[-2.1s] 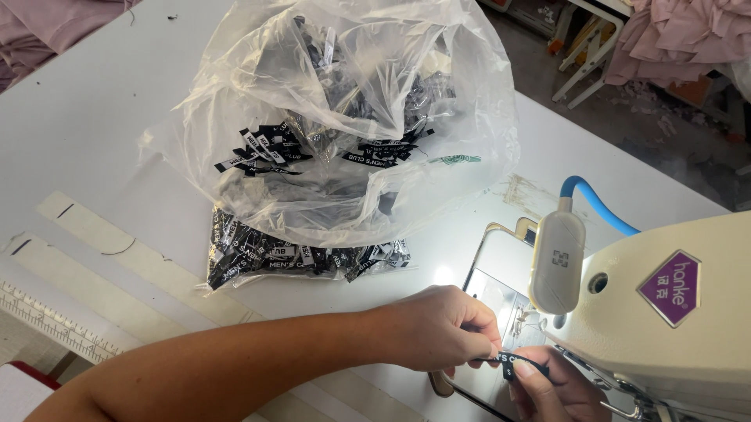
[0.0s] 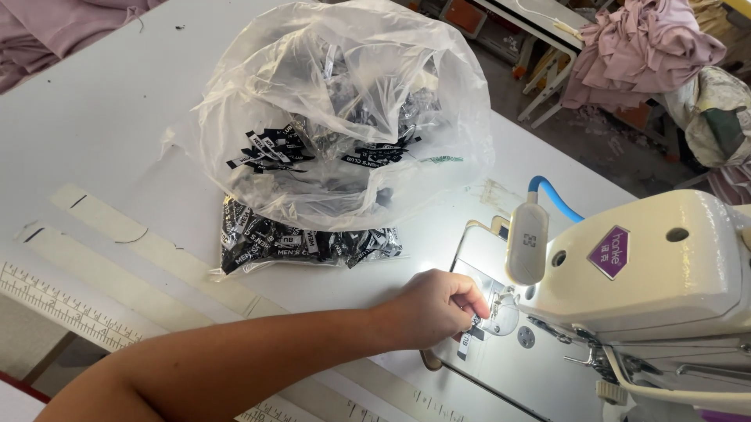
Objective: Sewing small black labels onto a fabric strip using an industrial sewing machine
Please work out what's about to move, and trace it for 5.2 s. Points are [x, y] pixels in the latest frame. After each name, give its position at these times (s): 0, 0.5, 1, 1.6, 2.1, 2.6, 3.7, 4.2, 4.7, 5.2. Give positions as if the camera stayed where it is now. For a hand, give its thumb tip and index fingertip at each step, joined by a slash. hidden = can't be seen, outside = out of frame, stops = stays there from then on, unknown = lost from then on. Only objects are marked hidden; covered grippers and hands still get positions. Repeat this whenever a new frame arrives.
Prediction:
black thread snips: hidden hidden hidden [522, 362] [526, 372] [505, 364] stops
left hand: [452, 316]/[481, 321] [461, 312]/[483, 315] [457, 320]/[486, 320] [461, 338]/[491, 332] [460, 318]/[487, 313] stops

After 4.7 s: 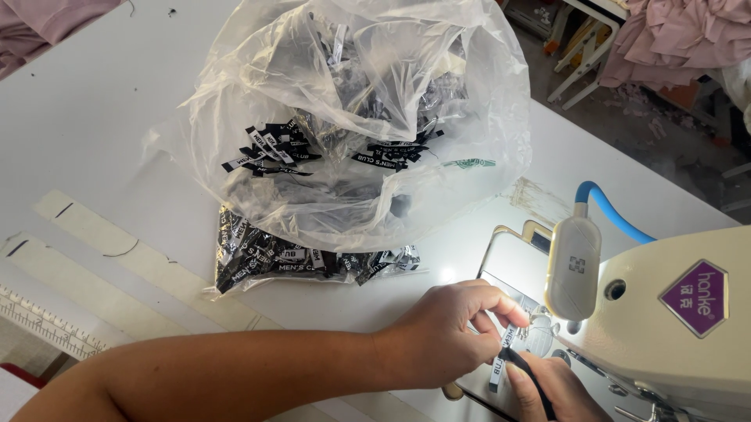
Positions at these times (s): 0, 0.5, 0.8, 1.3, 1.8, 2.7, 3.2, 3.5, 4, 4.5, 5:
black MEN'S CLUB label with small size tag: [502, 356] [502, 353] [501, 352] [504, 328] [512, 332] [512, 332] [513, 334] [512, 338] [511, 335] [508, 337] [505, 340]
black thread snips: [534, 381] [533, 378] [528, 378] [524, 367] [523, 365] [525, 365] [525, 366] [526, 367] [523, 369] [525, 368] [534, 366]
left hand: [481, 334]/[520, 330] [481, 332]/[519, 327] [481, 333]/[519, 328] [485, 323]/[511, 309] [492, 330]/[518, 312] [501, 330]/[519, 312] [492, 332]/[517, 323] [489, 334]/[521, 319] [491, 334]/[522, 314] [487, 328]/[510, 322] [485, 330]/[510, 332]
right hand: [518, 372]/[507, 364] [519, 368]/[505, 358] [512, 369]/[501, 358] [510, 364]/[507, 350] [511, 359]/[502, 347] [511, 364]/[500, 353] [510, 358]/[501, 354] [513, 359]/[500, 358] [510, 359]/[499, 358] [510, 359]/[500, 345] [518, 356]/[508, 348]

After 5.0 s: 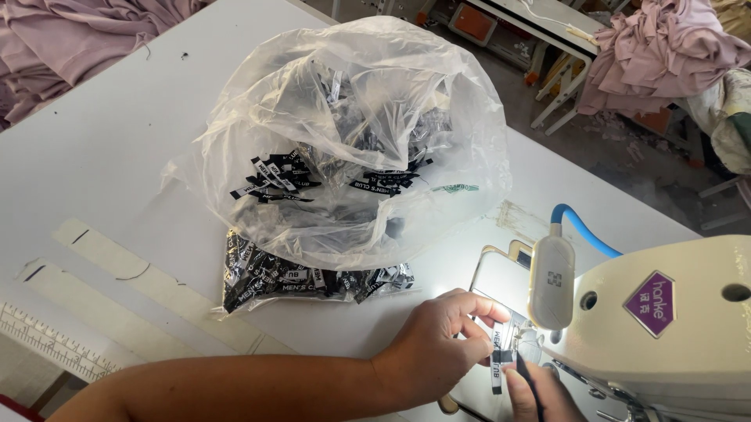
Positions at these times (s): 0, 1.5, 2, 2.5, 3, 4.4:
black MEN'S CLUB label with small size tag: [499, 356] [497, 377] [498, 370] [499, 360] stops
black thread snips: [528, 383] [544, 389] [536, 407] [532, 405] [534, 395] [520, 390]
left hand: [479, 345]/[502, 347] [487, 362]/[504, 339] [489, 356]/[500, 334] [487, 350]/[495, 329] [494, 354]/[495, 358] [488, 351]/[481, 373]
right hand: [512, 374]/[502, 366] [522, 383]/[511, 393] [507, 385]/[510, 363] [491, 382]/[490, 384] [517, 384]/[503, 386] [506, 376]/[493, 374]

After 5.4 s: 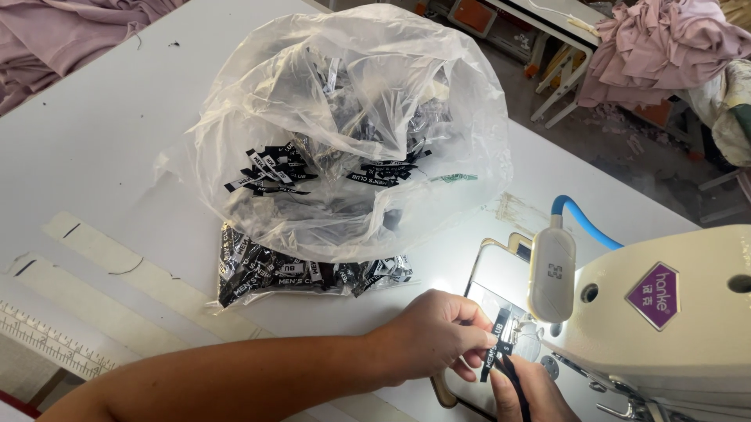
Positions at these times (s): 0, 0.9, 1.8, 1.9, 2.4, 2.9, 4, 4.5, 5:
black MEN'S CLUB label with small size tag: [495, 345] [496, 347] [495, 350] [495, 349] [495, 351] [493, 351] [495, 370] stops
black thread snips: [516, 386] [515, 386] [514, 382] [518, 383] [514, 386] [533, 392] [536, 381] [542, 380] [534, 378]
left hand: [491, 341]/[481, 351] [492, 344]/[486, 355] [491, 345]/[481, 357] [492, 343]/[482, 355] [494, 345]/[485, 360] [487, 347]/[480, 360] [486, 370]/[478, 378] [481, 361]/[481, 376] [483, 364]/[472, 375]
right hand: [502, 372]/[496, 360] [502, 372]/[491, 362] [505, 372]/[490, 367] [511, 373]/[496, 369] [502, 376]/[491, 368] [513, 379]/[504, 370] [506, 373]/[492, 380] [507, 374]/[495, 380] [503, 372]/[489, 377]

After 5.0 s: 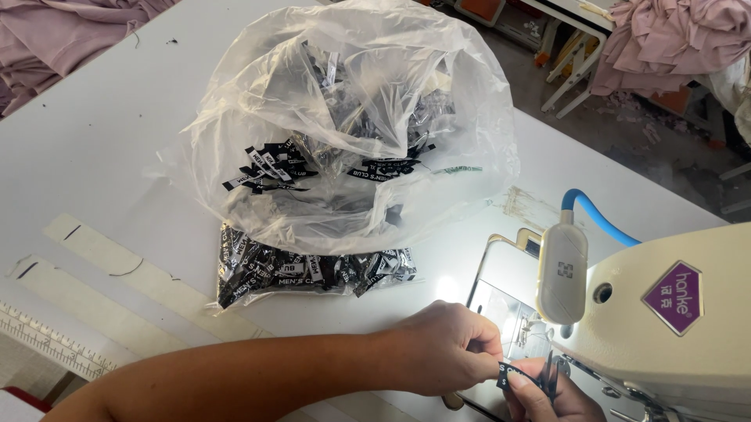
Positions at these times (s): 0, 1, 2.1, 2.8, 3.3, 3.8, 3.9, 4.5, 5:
black MEN'S CLUB label with small size tag: [506, 369] [505, 346] [510, 348] [500, 369] [515, 363] [508, 378] [510, 380] [507, 353] [506, 355]
black thread snips: [548, 379] [517, 379] [544, 378] [548, 391] [560, 384] [548, 386] [551, 382] [519, 386] [519, 387]
left hand: [495, 366]/[483, 377] [490, 343]/[484, 360] [496, 342]/[491, 358] [480, 362]/[487, 371] [507, 370]/[495, 370] [491, 372]/[489, 381] [491, 372]/[491, 382] [485, 355]/[490, 367] [492, 359]/[493, 369]
right hand: [516, 372]/[500, 377] [503, 369]/[494, 363] [528, 375]/[512, 377] [513, 375]/[507, 372] [520, 370]/[509, 380] [514, 370]/[504, 380] [518, 372]/[506, 382] [499, 377]/[489, 368] [504, 378]/[492, 369]

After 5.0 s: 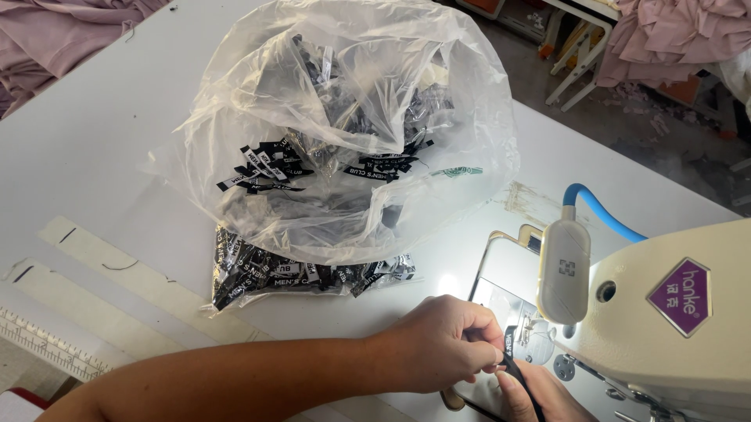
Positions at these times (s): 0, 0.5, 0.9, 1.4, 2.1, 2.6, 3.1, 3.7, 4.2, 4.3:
black MEN'S CLUB label with small size tag: [508, 354] [515, 359] [507, 358] [504, 323] [521, 358] [525, 364] [512, 360] [515, 363] stops
black thread snips: [523, 384] [529, 390] [547, 379] [522, 374] [545, 383] [563, 391] [565, 385] [562, 398] stops
left hand: [494, 358]/[495, 368] [503, 365]/[499, 370] [496, 349]/[492, 368] [500, 329]/[486, 338] [506, 350]/[499, 372] [513, 355]/[508, 358] [505, 350]/[501, 361] [495, 364]/[491, 370] stops
right hand: [508, 376]/[496, 367] [503, 380]/[505, 381] [514, 378]/[502, 387] [502, 372]/[507, 352] [505, 377]/[532, 356] [525, 365]/[511, 372] [520, 369]/[514, 375] [520, 367]/[512, 376] [523, 374]/[514, 382] [517, 372]/[510, 385]

